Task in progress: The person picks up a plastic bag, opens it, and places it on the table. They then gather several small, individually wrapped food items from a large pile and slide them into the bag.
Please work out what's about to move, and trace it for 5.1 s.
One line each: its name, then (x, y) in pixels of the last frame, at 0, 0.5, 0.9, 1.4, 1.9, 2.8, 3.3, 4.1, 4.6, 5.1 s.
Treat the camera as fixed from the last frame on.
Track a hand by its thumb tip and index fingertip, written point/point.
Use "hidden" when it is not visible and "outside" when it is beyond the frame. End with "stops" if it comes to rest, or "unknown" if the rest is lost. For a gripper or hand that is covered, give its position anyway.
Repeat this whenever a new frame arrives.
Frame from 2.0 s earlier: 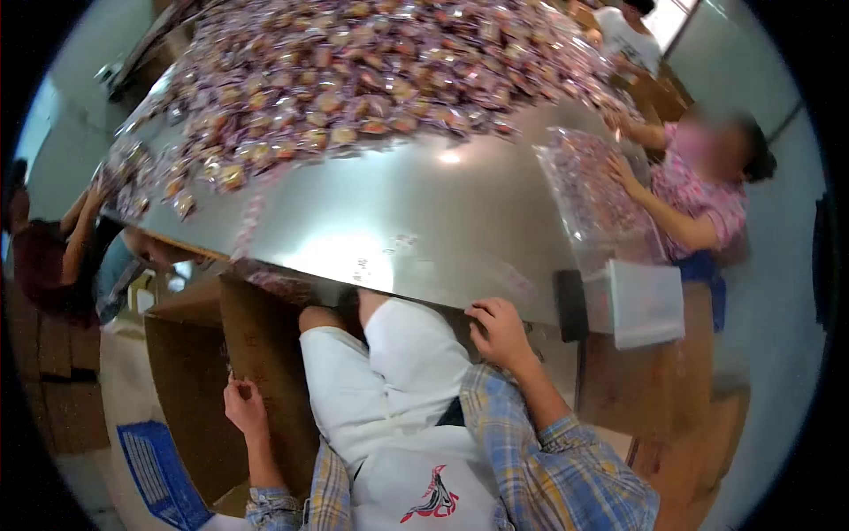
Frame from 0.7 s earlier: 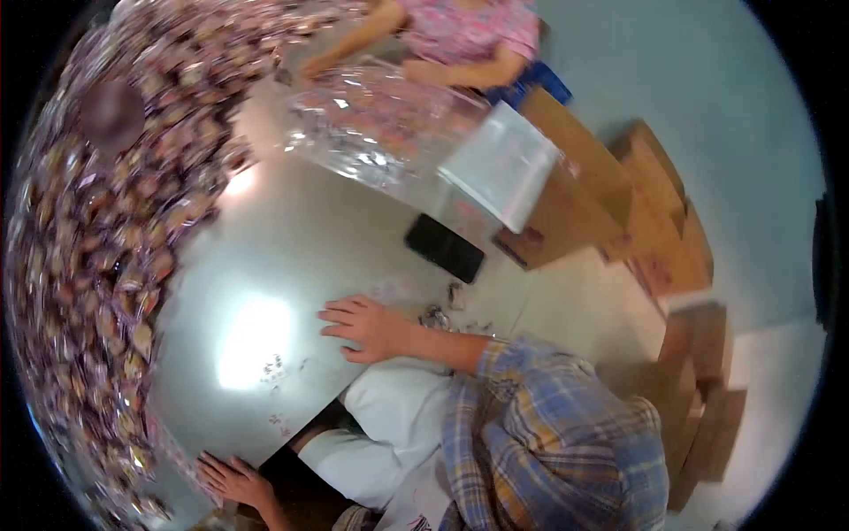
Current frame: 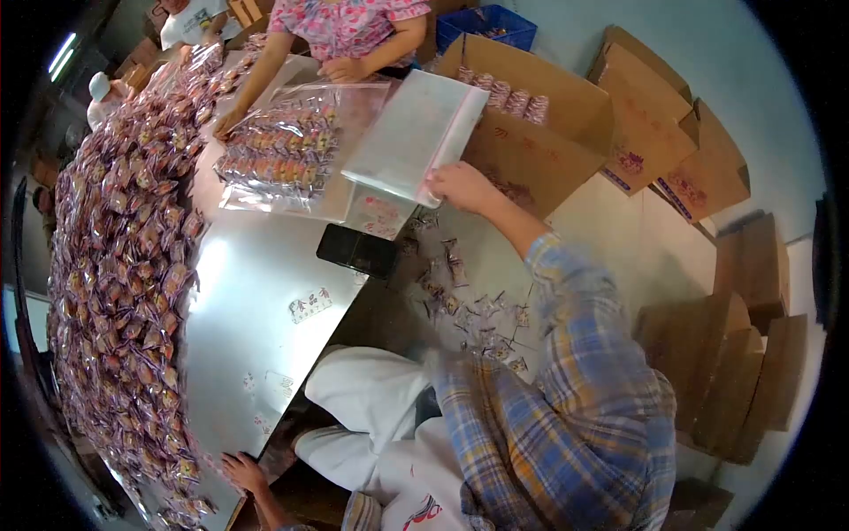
left hand: (239, 452)/(222, 453) (237, 452)/(223, 453) (240, 452)/(224, 452) (234, 434)/(222, 428) (399, 198)/(384, 174) (402, 166)/(395, 169) (410, 174)/(401, 176) (407, 165)/(403, 165) (398, 154)/(395, 152) (393, 147)/(392, 143)
right hand: (444, 194)/(426, 184) (441, 190)/(431, 181) (449, 200)/(427, 189) (425, 163)/(413, 161) (432, 171)/(436, 160) (426, 152)/(436, 159) (429, 151)/(423, 150) (426, 159)/(421, 154) (424, 148)/(419, 150) (417, 159)/(443, 152)

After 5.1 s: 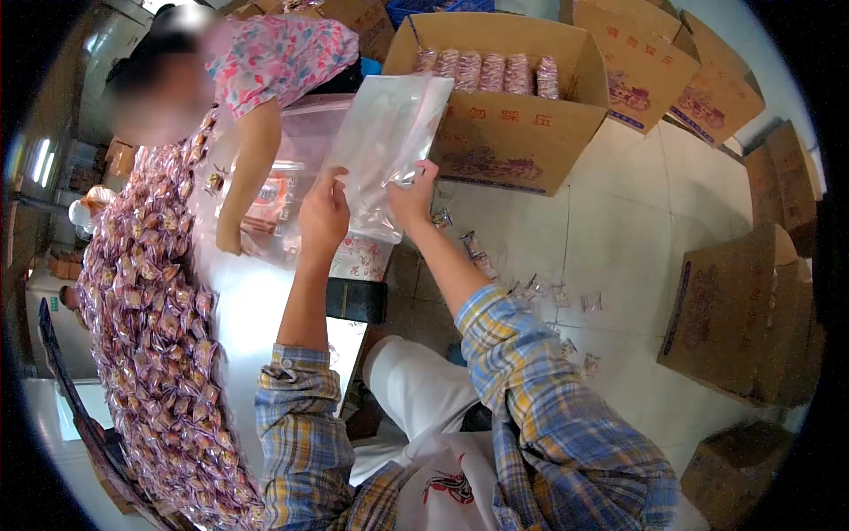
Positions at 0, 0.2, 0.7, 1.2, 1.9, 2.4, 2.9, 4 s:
stack of folded clear plastic bags: (386, 149) (388, 150) (392, 151) (388, 164) (366, 168) (377, 167) (390, 173) (391, 170)
left hand: (346, 185)/(345, 180) (363, 198)/(348, 184) (349, 195)/(342, 197) (268, 188)/(266, 181) (250, 197)/(250, 202) (373, 248)/(334, 179) (327, 241)/(324, 226) (334, 233)/(340, 238)
right hand: (386, 180)/(413, 162) (382, 184)/(387, 176) (389, 179)/(398, 173) (417, 171)/(434, 168) (421, 156)/(425, 148) (410, 162)/(400, 159) (428, 192)/(428, 166) (418, 209)/(428, 186)

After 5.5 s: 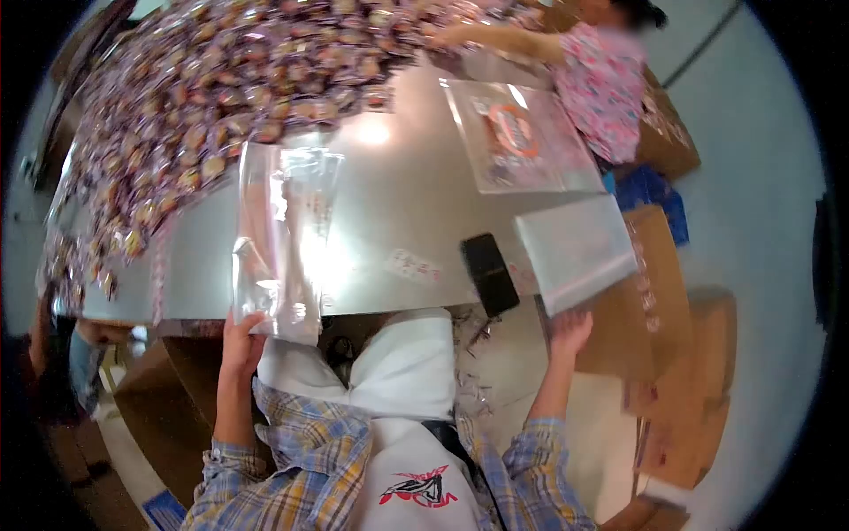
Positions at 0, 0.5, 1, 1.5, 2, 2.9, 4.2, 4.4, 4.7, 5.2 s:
bunch of plastic bags with orange logo: (281, 242) (305, 285) (259, 285) (148, 263) (228, 303) (175, 282) (172, 296) stops
single clear printed plastic bag: hidden hidden hidden hidden hidden (213, 322) (297, 202) (297, 216) (325, 220) (305, 243)
left hand: (258, 317)/(251, 292) (265, 369)/(265, 340) (212, 358)/(225, 329) (185, 356)/(191, 306) (231, 347)/(232, 341) (171, 324)/(187, 302) (192, 274)/(169, 252) (239, 287)/(217, 256) (262, 289)/(252, 270) (273, 342)/(260, 315)
right hand: (590, 311)/(579, 308) (342, 337)/(339, 321) (265, 293)/(276, 266) (200, 331)/(173, 320) (270, 323)/(247, 314) (175, 313)/(185, 306) (360, 247)/(359, 205) (338, 272)/(336, 243) (384, 284)/(382, 263) (352, 280)/(343, 267)

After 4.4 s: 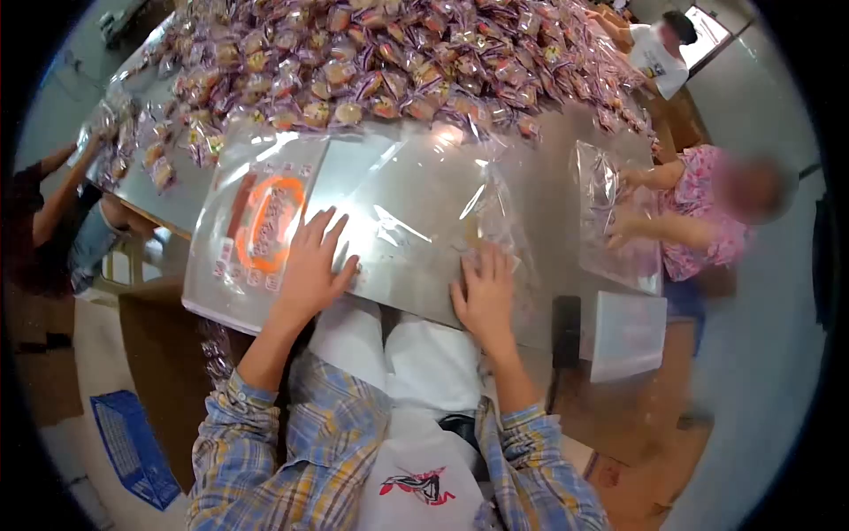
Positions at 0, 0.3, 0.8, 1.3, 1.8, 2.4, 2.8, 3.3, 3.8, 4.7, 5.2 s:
single clear printed plastic bag: (438, 212) (462, 229) (450, 248) (468, 266) (435, 245) (419, 232) (442, 243) (423, 243) (417, 262) (415, 250) (458, 289)
left hand: (353, 259)/(344, 216) (370, 268)/(366, 244) (373, 331)/(372, 300) (402, 322)/(407, 281) (434, 346)/(439, 302) (405, 308)/(411, 291) (432, 316)/(432, 270) (389, 271)/(391, 261) (365, 237)/(364, 220) (217, 222)/(222, 186) (232, 274)/(232, 244)
right hand: (456, 284)/(468, 257) (495, 313)/(501, 293) (474, 300)/(475, 286) (519, 193)/(541, 180) (466, 310)/(471, 279) (470, 316)/(484, 289) (470, 325)/(487, 308) (449, 324)/(461, 300) (445, 336)/(451, 307) (421, 272)/(428, 250) (410, 275)/(420, 259)

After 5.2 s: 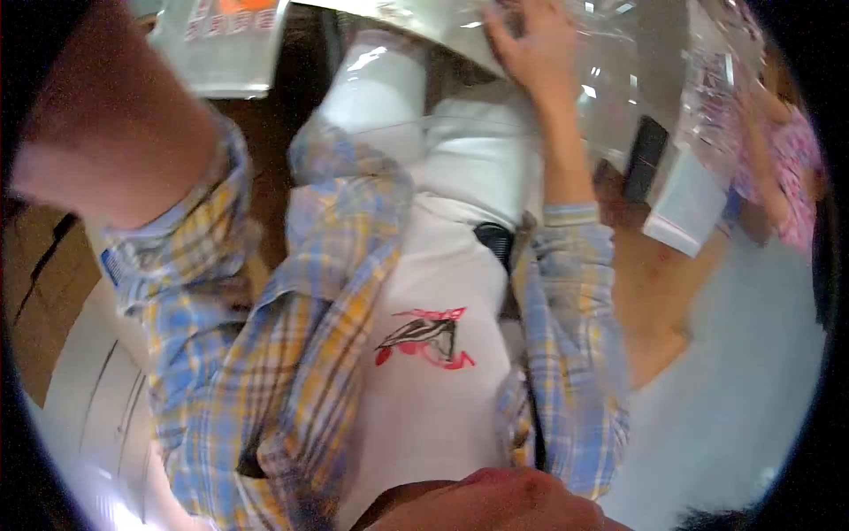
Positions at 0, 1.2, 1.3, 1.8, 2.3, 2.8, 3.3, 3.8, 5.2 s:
single clear printed plastic bag: (544, 53) (510, 12) (505, 7) (514, 12) outside outside outside outside outside
right hand: (479, 16)/(496, 3) (493, 2)/outside outside (487, 17)/outside outside outside outside outside outside

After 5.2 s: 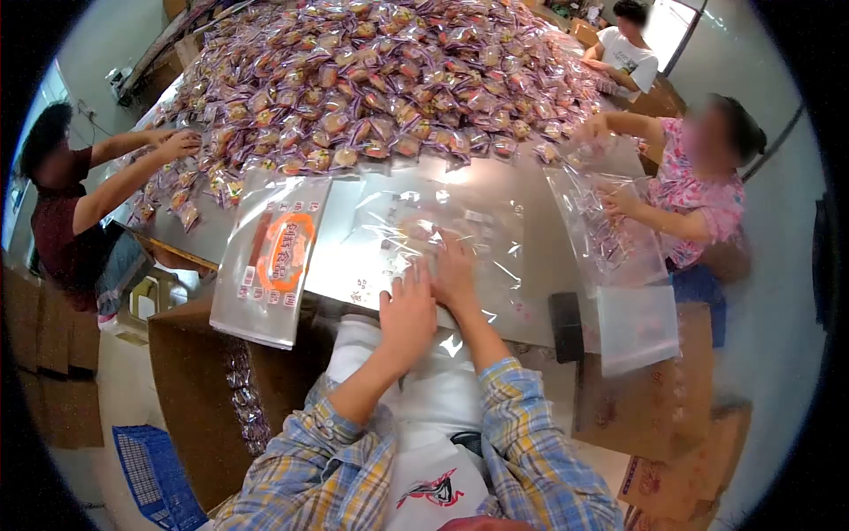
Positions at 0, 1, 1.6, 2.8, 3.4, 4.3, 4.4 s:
single clear printed plastic bag: (438, 255) (419, 249) (420, 238) (414, 244) (432, 248) (418, 255) (417, 255)
small purple-wrapped pastry: hidden hidden hidden (402, 187) (402, 187) (376, 191) (383, 182)
left hand: (431, 302)/(420, 264) (415, 265)/(392, 228) (414, 258)/(394, 225) (421, 259)/(406, 225) (419, 256)/(404, 224) stops
right hand: (420, 264)/(434, 230) (415, 334)/(399, 310) (438, 90)/(478, 55) (424, 122)/(439, 96) (418, 130)/(406, 95) (366, 189)/(369, 149) (374, 187)/(379, 148)

